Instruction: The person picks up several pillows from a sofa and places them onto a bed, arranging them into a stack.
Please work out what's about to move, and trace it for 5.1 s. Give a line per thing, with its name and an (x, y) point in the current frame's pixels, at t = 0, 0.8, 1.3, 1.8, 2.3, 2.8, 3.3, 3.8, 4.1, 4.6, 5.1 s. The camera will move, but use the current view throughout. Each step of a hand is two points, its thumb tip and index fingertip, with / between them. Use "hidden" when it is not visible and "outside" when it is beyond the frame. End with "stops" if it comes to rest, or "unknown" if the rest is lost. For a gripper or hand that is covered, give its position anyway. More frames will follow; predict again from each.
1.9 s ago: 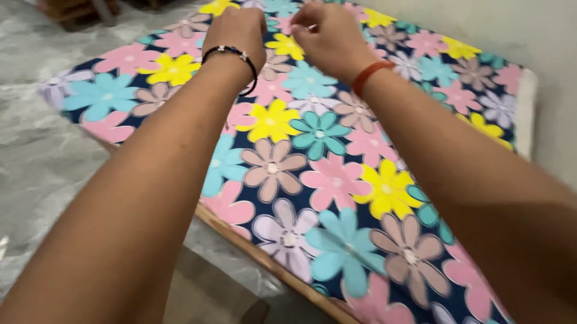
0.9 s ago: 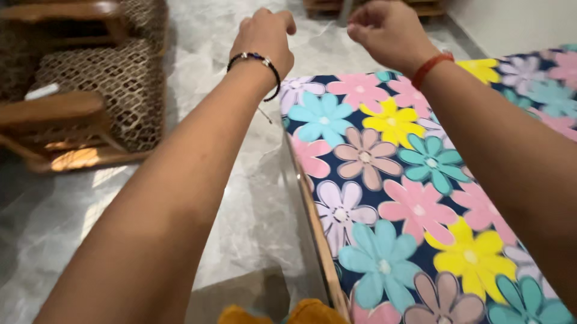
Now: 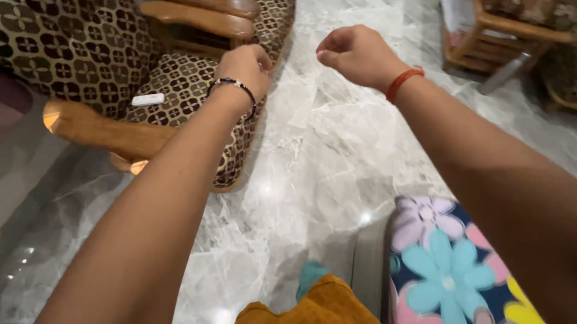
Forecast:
white remote control: (148, 99) (148, 99) (148, 99) (142, 98) (151, 103) (133, 112) (73, 221) outside outside outside hidden
left hand: (262, 73)/(268, 67) (146, 28)/(144, 27) (125, 70)/(122, 69) (146, 107)/(140, 108) (147, 113)/(142, 121) (100, 115)/(96, 121) (9, 281)/(17, 275) outside outside unknown
right hand: (322, 56)/(322, 54) outside (138, 32)/(137, 37) (149, 95)/(145, 96) (149, 96)/(145, 101) (136, 90)/(124, 105) (129, 178)/(45, 192) outside outside unknown

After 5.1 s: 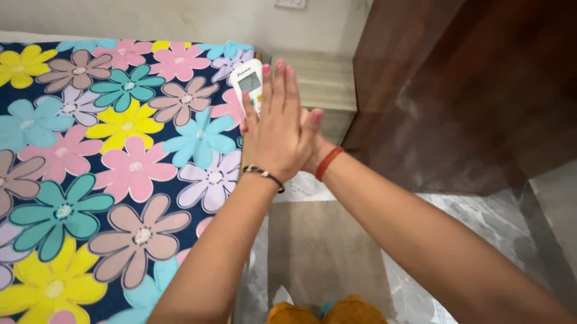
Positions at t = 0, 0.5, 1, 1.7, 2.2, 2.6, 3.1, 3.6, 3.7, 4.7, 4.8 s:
white remote control: (252, 88) (259, 89) (280, 4) (271, 2) (330, 61) (343, 72) (351, 78) (349, 73) (346, 68) stops
left hand: (315, 115)/(286, 71) (259, 25)/(258, 18) outside outside (293, 42)/(291, 44) (307, 58)/(306, 58) (307, 73)/(306, 70) (302, 76)/(300, 74) (297, 74)/(295, 73) (284, 83)/(275, 74) (282, 84)/(274, 74)
right hand: (282, 97)/(248, 102) (250, 38)/(226, 52) outside (271, 10)/(276, 1) (329, 60)/(328, 63) (340, 71)/(341, 72) (351, 78)/(354, 79) (345, 80)/(353, 81) (335, 72)/(341, 62) (283, 87)/(284, 76) (275, 99)/(274, 86)

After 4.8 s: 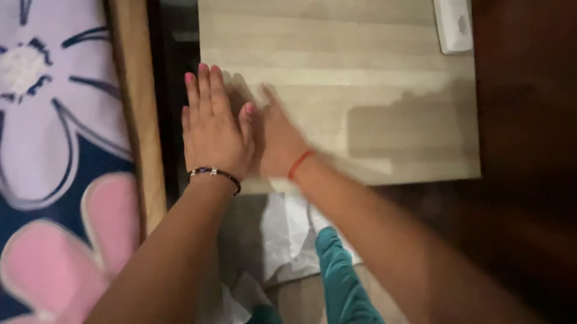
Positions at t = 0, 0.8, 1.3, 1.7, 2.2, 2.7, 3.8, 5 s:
left hand: (248, 107)/(211, 67) (252, 180)/(220, 155) (234, 253)/(234, 254) outside unknown
right hand: (232, 155)/(217, 105) (303, 153)/(315, 112) (297, 255)/(290, 249) outside unknown

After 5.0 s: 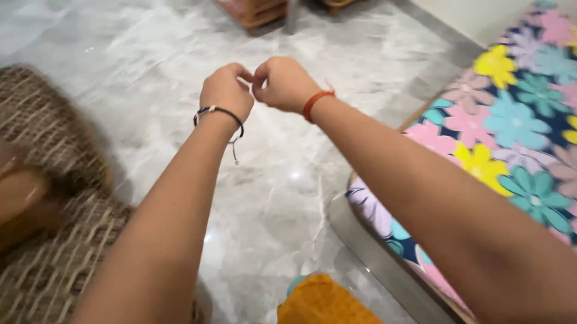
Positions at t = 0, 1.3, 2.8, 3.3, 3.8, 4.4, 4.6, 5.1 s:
left hand: (243, 90)/(251, 82) (553, 11)/(570, 16) outside outside outside outside/(523, 6) outside outside
right hand: (257, 90)/(258, 89) outside outside outside outside/(545, 20) outside outside outside/(532, 5)

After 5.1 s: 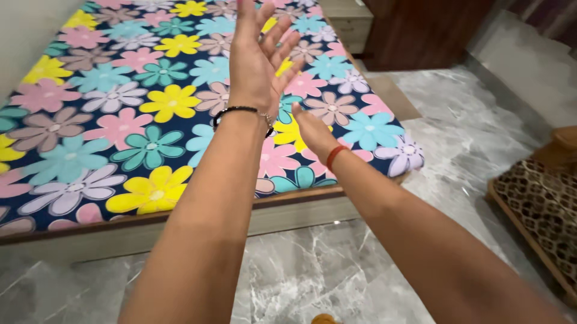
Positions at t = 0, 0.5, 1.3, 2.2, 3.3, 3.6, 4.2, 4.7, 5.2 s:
brown square-patterned pillow: hidden hidden hidden hidden hidden hidden outside (263, 201) (377, 100)
floral pillow: hidden hidden hidden hidden hidden hidden outside outside (156, 170)
left hand: (243, 10)/(269, 8) (247, 130)/(233, 114) unknown
right hand: (293, 102)/(297, 112) (256, 81)/(220, 113) unknown

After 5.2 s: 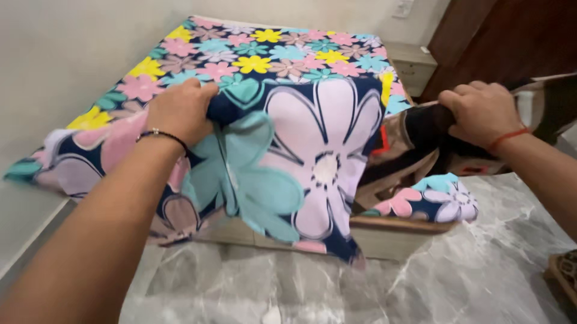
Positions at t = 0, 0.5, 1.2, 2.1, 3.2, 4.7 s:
brown square-patterned pillow: (442, 144) (345, 167) (345, 167) (344, 165) (346, 147) (343, 149)
floral pillow: (230, 167) (240, 158) stops
left hand: (204, 122)/(215, 100) (273, 94)/(268, 93) (331, 105)/(332, 107) (337, 124)/(335, 121) (308, 116)/(292, 110) (303, 115)/(298, 116)
right hand: (454, 126)/(447, 110) (377, 99)/(382, 97) (416, 112)/(415, 114) (415, 144)/(416, 143) (393, 119)/(397, 118) (395, 121)/(399, 126)

